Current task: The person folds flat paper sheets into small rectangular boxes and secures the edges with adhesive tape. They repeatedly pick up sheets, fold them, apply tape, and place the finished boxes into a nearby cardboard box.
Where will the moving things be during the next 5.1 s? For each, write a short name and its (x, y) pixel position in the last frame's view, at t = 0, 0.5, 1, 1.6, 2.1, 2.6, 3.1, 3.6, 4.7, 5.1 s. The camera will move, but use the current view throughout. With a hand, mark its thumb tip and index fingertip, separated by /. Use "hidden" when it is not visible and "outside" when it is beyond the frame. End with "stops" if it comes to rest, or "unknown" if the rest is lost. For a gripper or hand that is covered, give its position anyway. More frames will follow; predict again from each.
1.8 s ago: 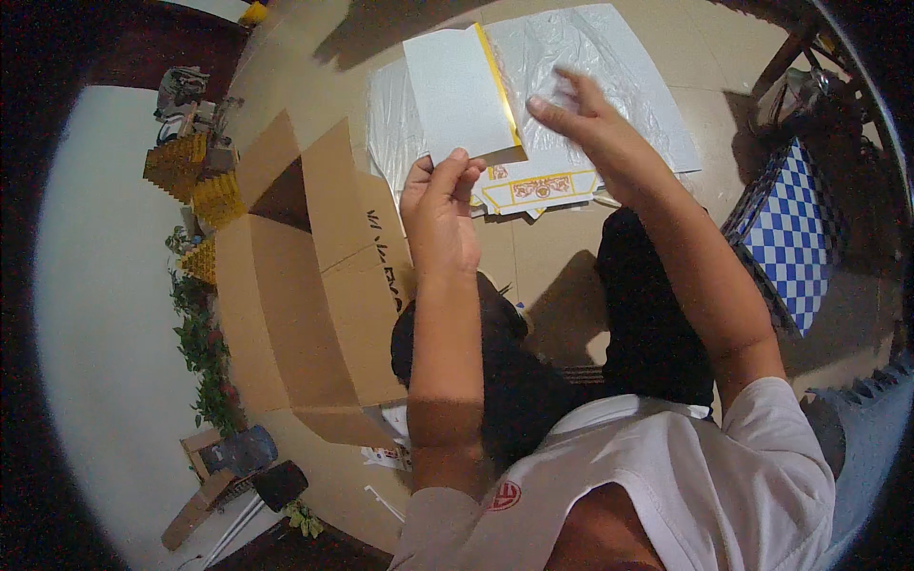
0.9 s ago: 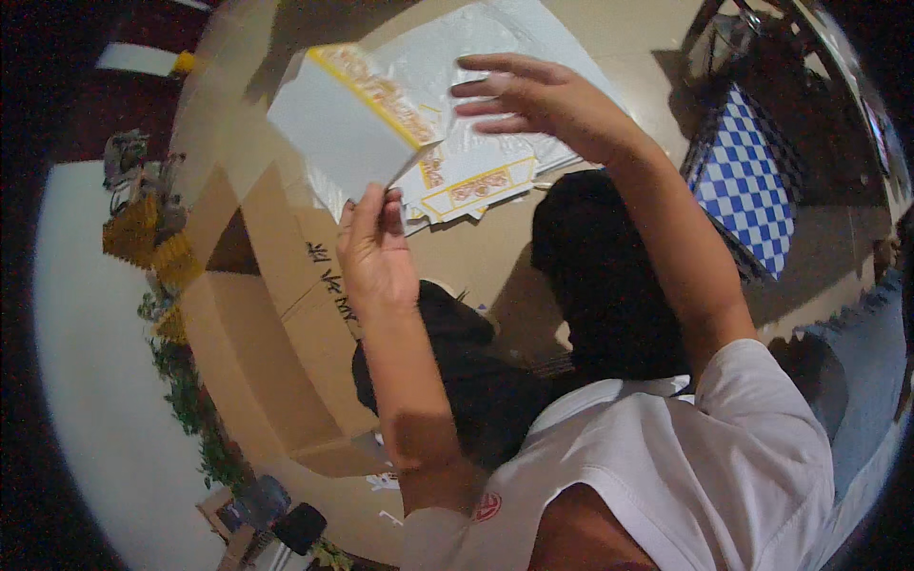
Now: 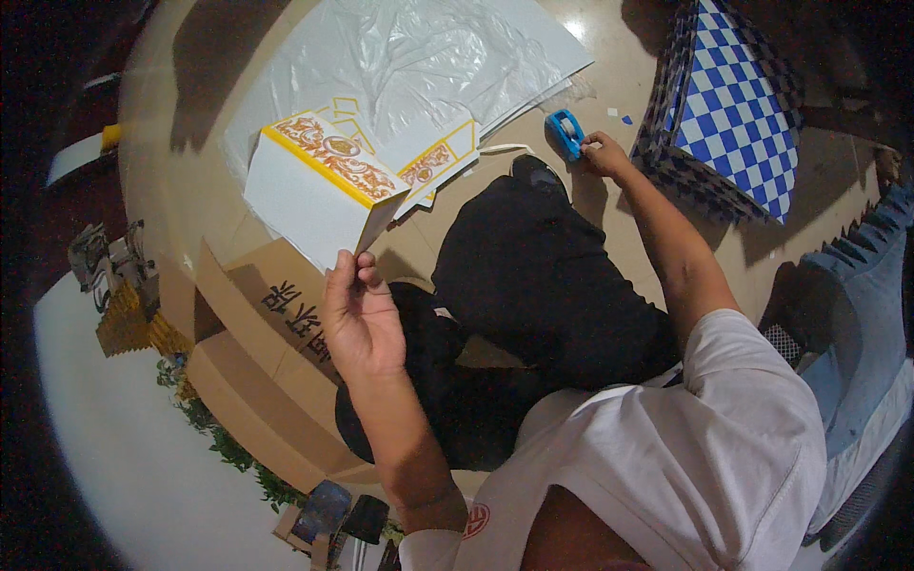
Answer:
white paper box with yellow trim: (326, 186) (334, 185) (322, 179) (231, 238) (201, 289) (192, 307) (176, 293) (204, 296) (335, 382) (367, 363)
left hand: (337, 261)/(342, 256) (346, 259)/(351, 254) (346, 254)/(346, 254) (304, 269)/(309, 279) (275, 310)/(284, 305) (273, 326)/(286, 326) (286, 324)/(308, 323) (274, 326)/(287, 316) (283, 368)/(287, 342) (338, 364)/(334, 351)
right hand: (579, 147)/(583, 145) (583, 153)/(585, 158) (583, 161)/(585, 165) (347, 198)/(315, 128) (273, 290)/(250, 217) (271, 320)/(231, 245) (273, 315)/(235, 231) (283, 307)/(236, 223) (279, 377)/(246, 257) (317, 335)/(322, 296)

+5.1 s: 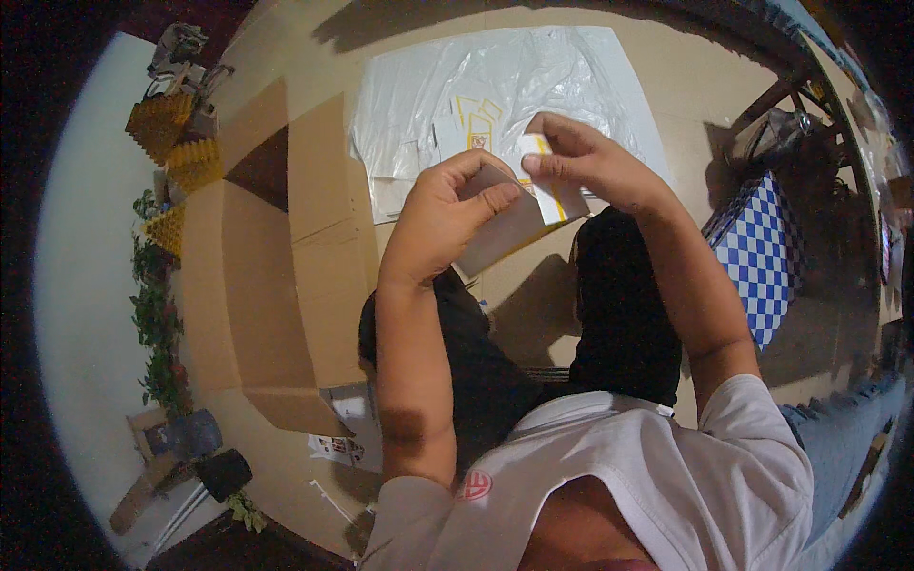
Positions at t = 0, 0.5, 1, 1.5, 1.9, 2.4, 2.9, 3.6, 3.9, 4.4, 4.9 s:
white paper box with yellow trim: (523, 214) (535, 194) (538, 200) (541, 231) (534, 173) (520, 173) (505, 147) (544, 152) (553, 152) (544, 155) (542, 138)
left hand: (514, 192)/(511, 187) (521, 176)/(514, 174) (533, 176)/(523, 161) (551, 184)/(537, 164) (522, 157)/(510, 147) (504, 146)/(490, 140) (456, 137)/(446, 131) (518, 158)/(509, 157) (530, 160)/(521, 159) (517, 156)/(509, 155) (520, 145)/(513, 145)
right hand: (525, 162)/(520, 156) (560, 114)/(563, 119) (545, 122)/(539, 138) (544, 163)/(515, 109) (549, 131)/(529, 117) (537, 145)/(516, 110) (551, 124)/(539, 112) (631, 249)/(634, 245) (627, 245)/(629, 247) (631, 250)/(627, 253) (616, 264)/(616, 268)

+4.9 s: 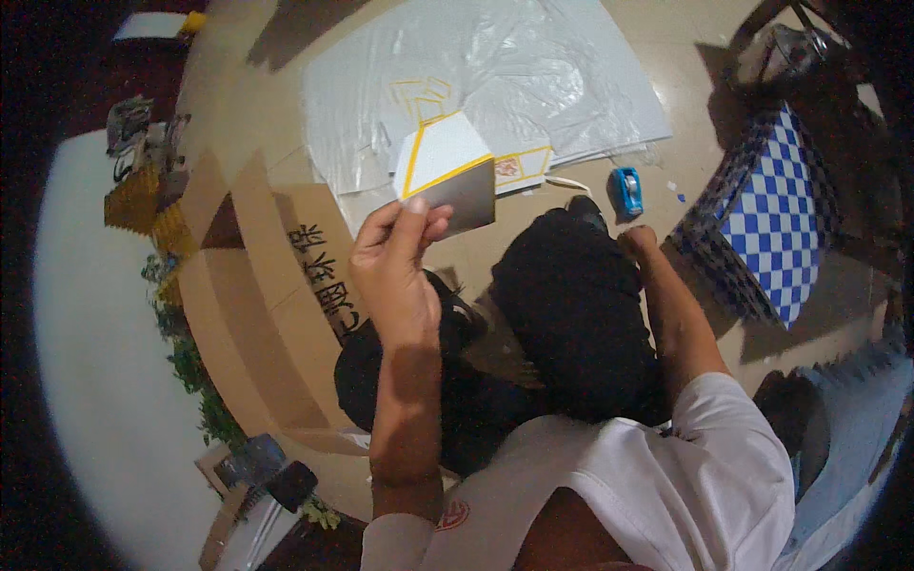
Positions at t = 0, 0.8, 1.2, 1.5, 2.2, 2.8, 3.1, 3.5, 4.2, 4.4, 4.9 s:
white paper box with yellow trim: (447, 174) (317, 210) (284, 228) (288, 231) (342, 232) (332, 240) (327, 270) (399, 266) (437, 270) (462, 259) (484, 233)
left hand: (416, 201)/(414, 196) (366, 254)/(356, 253) (362, 285)/(340, 285) (374, 281)/(353, 277) (349, 269)/(357, 259) (267, 262)/(273, 252) (284, 277)/(295, 269) (381, 272)/(371, 259) (412, 262)/(392, 229) (449, 274)/(417, 220) (486, 270)/(476, 235)
right hand: (624, 227)/(625, 230) (365, 252)/(370, 153) (356, 255)/(379, 151) (365, 244)/(383, 151) (376, 251)/(346, 202) (388, 238)/(368, 155) (396, 244)/(370, 182) (409, 249)/(387, 226) (439, 274)/(418, 223) (489, 272)/(480, 211) (528, 264)/(527, 224)

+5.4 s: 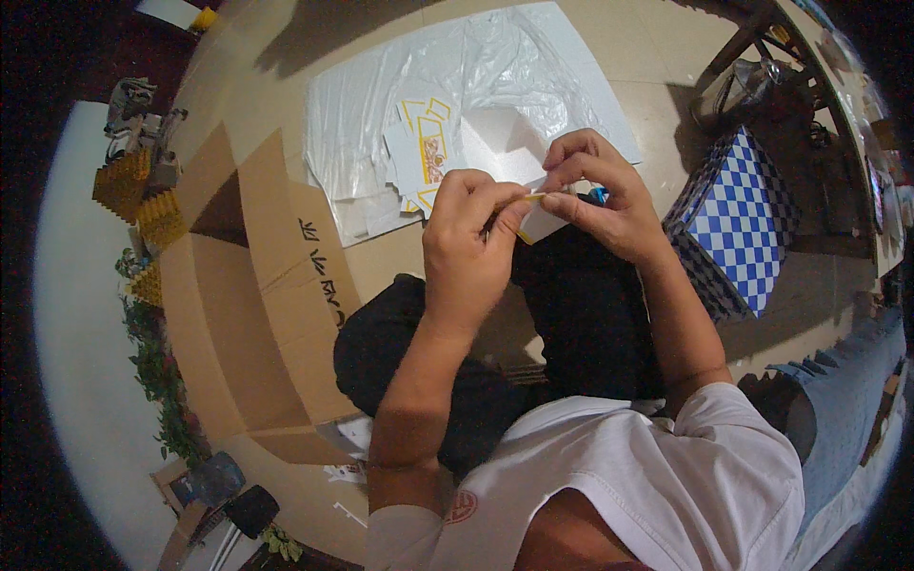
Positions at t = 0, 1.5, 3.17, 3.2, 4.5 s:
white paper box with yellow trim: (517, 164) (547, 232) (526, 216) (527, 216) (164, 326)
left hand: (524, 205)/(518, 192) (519, 216)/(507, 182) (530, 217)/(488, 173) (531, 217)/(491, 174) (181, 316)/(164, 323)
right hand: (549, 204)/(551, 190) (600, 202)/(605, 210) (558, 222)/(556, 196) (560, 222)/(557, 197) (586, 145)/(577, 131)

